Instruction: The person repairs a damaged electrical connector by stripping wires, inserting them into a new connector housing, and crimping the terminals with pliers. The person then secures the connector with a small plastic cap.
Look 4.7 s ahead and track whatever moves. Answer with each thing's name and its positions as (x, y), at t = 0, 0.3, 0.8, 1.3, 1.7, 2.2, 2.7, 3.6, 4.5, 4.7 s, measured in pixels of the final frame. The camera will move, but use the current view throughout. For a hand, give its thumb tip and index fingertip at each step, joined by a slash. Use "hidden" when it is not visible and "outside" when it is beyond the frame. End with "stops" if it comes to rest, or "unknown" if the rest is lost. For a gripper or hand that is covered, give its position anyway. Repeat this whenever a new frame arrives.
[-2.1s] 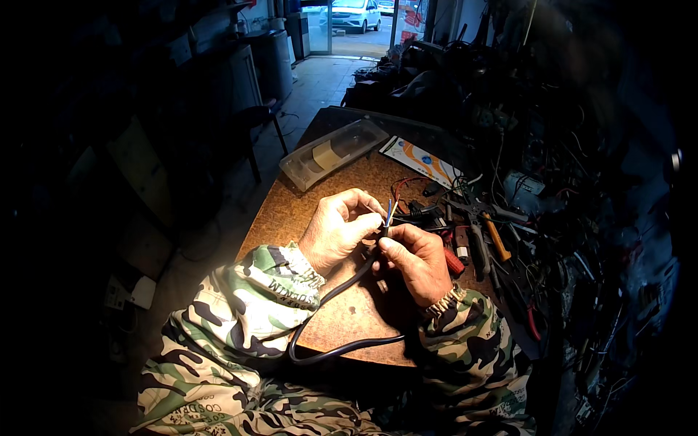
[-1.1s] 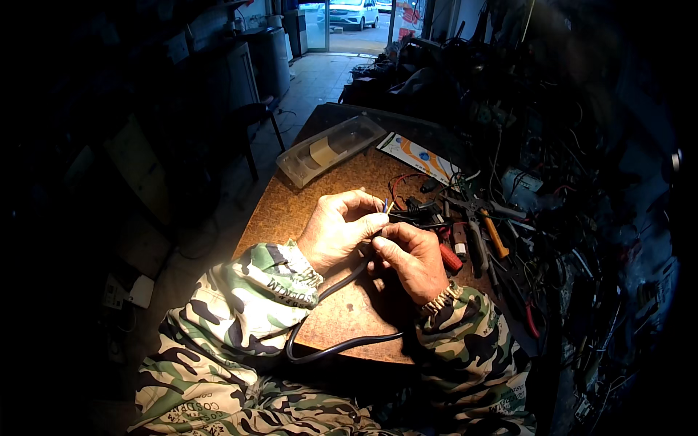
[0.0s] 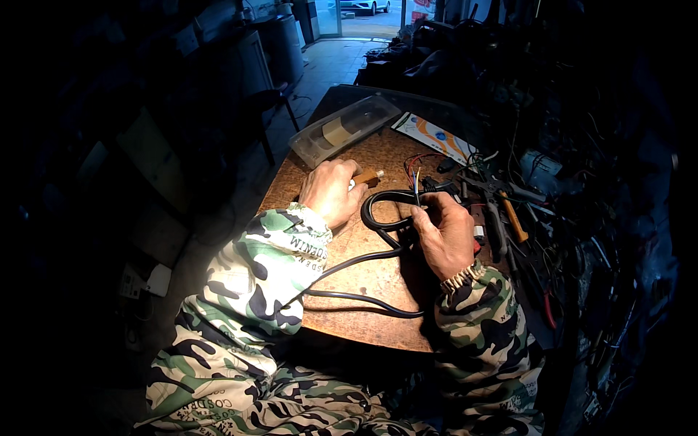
orange connector with white ends: (366, 178) (369, 158) (358, 158) (375, 174) (384, 175) (380, 171) (365, 160) (369, 172) (360, 200) (364, 203)
red-handled screwdriver: (462, 237) (462, 237) (462, 237) (448, 227) (454, 227) (448, 227) (453, 230) (461, 223) hidden hidden
left hand: (364, 186)/(354, 171) (365, 158)/(364, 154) (359, 161)/(363, 156) (354, 168)/(376, 166) (359, 170)/(376, 166) (365, 173)/(374, 161) (358, 163)/(370, 156) (352, 163)/(363, 166) (353, 190)/(350, 181) (354, 191)/(349, 182)
right hand: (418, 205)/(423, 199) (425, 201)/(430, 196) (503, 195)/(506, 199) (455, 238)/(467, 227) (460, 240)/(470, 226) (456, 239)/(465, 225) (457, 239)/(469, 229) (448, 233)/(459, 227) (447, 227)/(443, 220) (459, 233)/(462, 229)

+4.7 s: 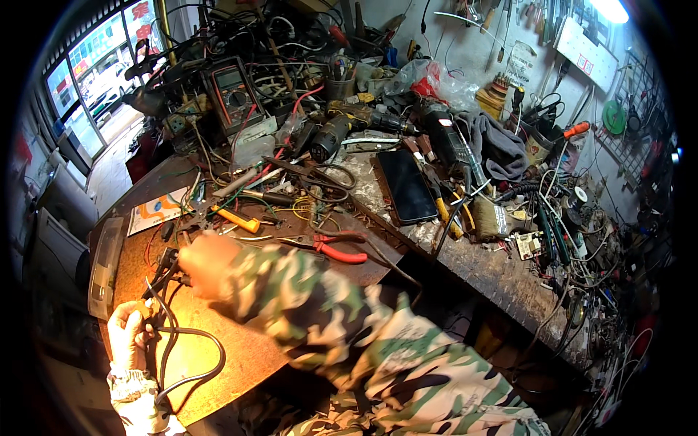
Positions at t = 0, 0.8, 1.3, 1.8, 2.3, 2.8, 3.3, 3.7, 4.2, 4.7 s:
orange connector with white ends: (146, 313) (151, 309) (160, 308) (164, 321) (168, 333) (168, 333) (168, 333) (163, 329) (133, 316) (147, 331)
brown connector with white ceramic tip: hidden hidden (174, 202) (133, 295) (135, 291) (138, 290) (150, 264) stops
brown connector with white ceramic tip: hidden hidden (180, 222) (138, 312) (138, 310) stops
left hand: (134, 312)/(132, 306) (145, 311)/(147, 303) (151, 311)/(150, 308) (155, 313)/(131, 292) (146, 305)/(134, 287) (147, 303)/(133, 287) (147, 335)/(145, 322) (170, 336)/(160, 319) (131, 314)/(132, 304) (146, 331)/(149, 315)
right hand: (200, 279)/(204, 272) (417, 126)/(426, 117) (164, 165)/(174, 180) (137, 266)/(150, 275) (144, 263)/(147, 278) (147, 270)/(150, 271) (157, 250)/(159, 238) (163, 265)/(161, 244) (158, 267)/(154, 247) (158, 253)/(159, 240)

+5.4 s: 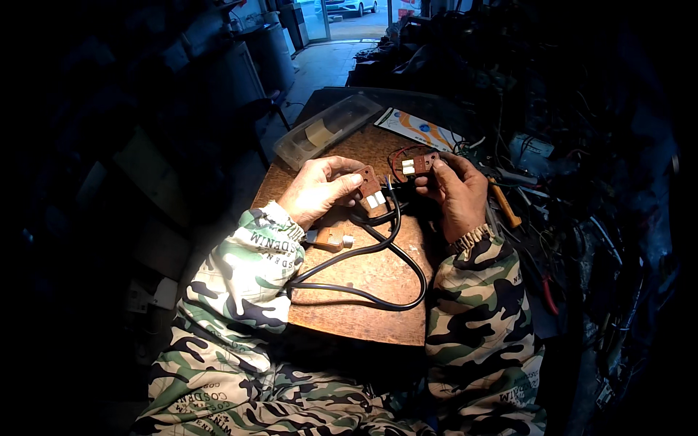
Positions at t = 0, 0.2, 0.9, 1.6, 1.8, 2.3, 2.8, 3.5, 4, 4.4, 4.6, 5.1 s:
brown connector with white ceramic tip: (421, 165) (413, 164) (407, 169) (394, 172) stops
brown connector with white ceramic tip: (370, 187) (365, 189) (358, 190) (379, 182) (355, 178) (349, 166) (356, 178) (356, 179) (348, 179) stops
red-handled screwdriver: hidden hidden hidden (457, 227) (454, 222) (448, 209) (458, 174) (423, 193) (409, 192) stops
left hand: (360, 178)/(359, 171) (357, 177)/(355, 173) (351, 177)/(352, 173) (373, 186)/(378, 164) (356, 176)/(355, 156) (341, 165)/(353, 164) (358, 181)/(366, 182) (360, 185)/(357, 181) (355, 190)/(352, 179) (354, 202)/(349, 179) stops
right hand: (433, 157)/(430, 153) (431, 158)/(427, 153) (416, 169)/(422, 154) (371, 209)/(391, 200) (395, 197)/(406, 189) (454, 219)/(463, 210) (474, 176)/(487, 155) (425, 193)/(440, 178) (418, 201)/(422, 191) (425, 192)/(437, 192) (422, 195)/(433, 193) (426, 197)/(431, 193)

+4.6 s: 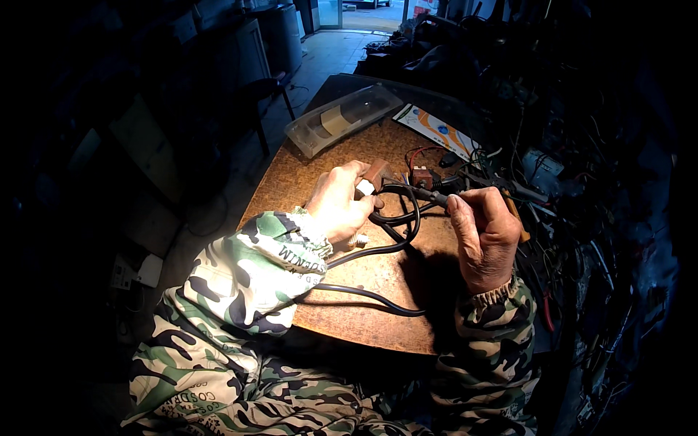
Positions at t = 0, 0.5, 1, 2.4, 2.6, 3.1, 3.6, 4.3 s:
red-handled screwdriver: (441, 199) (442, 199) (448, 200) (451, 201) (456, 202) (446, 193) (456, 169) (438, 168)
left hand: (369, 198)/(367, 173) (368, 197)/(370, 173) (369, 196)/(372, 173) (367, 195)/(372, 173) (367, 195)/(372, 173) (362, 188)/(365, 169) (367, 172)/(371, 173) (366, 172)/(367, 171)
right hand: (450, 202)/(461, 202) (455, 205)/(460, 202) (457, 197)/(465, 189) (457, 204)/(460, 193) (457, 201)/(461, 192) (447, 191)/(451, 184) (438, 165)/(447, 160) (440, 152)/(446, 157)

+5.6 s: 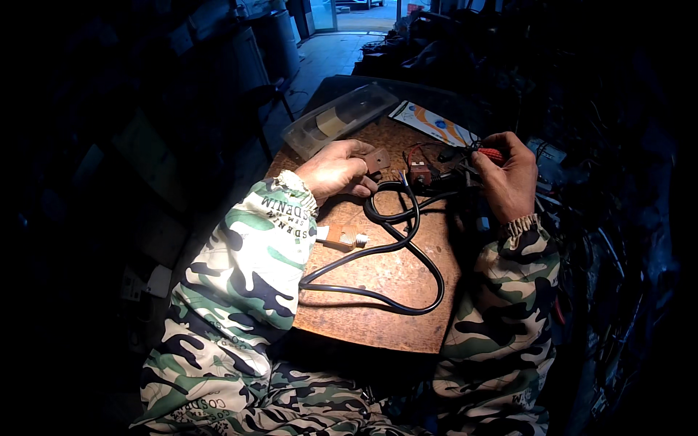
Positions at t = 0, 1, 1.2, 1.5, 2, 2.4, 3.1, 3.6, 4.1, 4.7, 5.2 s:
brown connector with white ceramic tip: (375, 161) (377, 167) (375, 166) (372, 165) (370, 169) (374, 170) (376, 179) (380, 174) stops
red-handled screwdriver: (484, 154) (476, 184) stops
right hand: (475, 154)/(483, 146) (403, 164)/(408, 149) (406, 167)/(411, 152) (405, 171)/(414, 148) (385, 186)/(391, 161) (387, 186)/(393, 160) (392, 192)/(401, 161) (394, 183)/(400, 177) (392, 181)/(397, 180) (396, 177)/(401, 176) (398, 175)/(402, 175)

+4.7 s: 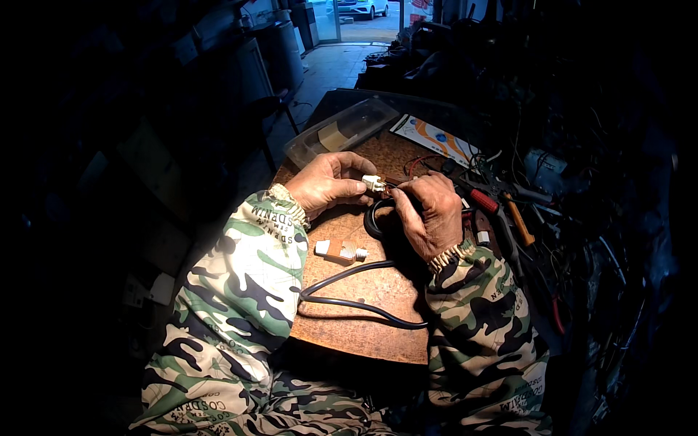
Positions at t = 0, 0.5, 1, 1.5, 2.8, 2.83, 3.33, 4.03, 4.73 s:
orange connector with white ends: (340, 252) (340, 252) (340, 252) (340, 252) (340, 252) (340, 252) (343, 251) (360, 214) (357, 191)
white ceramic terminal insert: (373, 182) (373, 181) (375, 185) (373, 179) (373, 190) (378, 189) (370, 206) (381, 214) (369, 209)
left hand: (368, 184)/(373, 171) (369, 183)/(374, 172) (369, 186)/(376, 174) (367, 185)/(378, 168) (375, 182)/(372, 188) (373, 183)/(368, 188) (338, 271)/(343, 235) (370, 230)/(363, 202) (365, 192)/(357, 186)
right hand: (399, 191)/(404, 191) (401, 189)/(405, 189) (401, 192)/(403, 190) (399, 199)/(404, 181) (400, 194)/(400, 186) (400, 193)/(399, 185) (395, 216)/(392, 207) (467, 190)/(472, 187) (502, 201)/(513, 199)

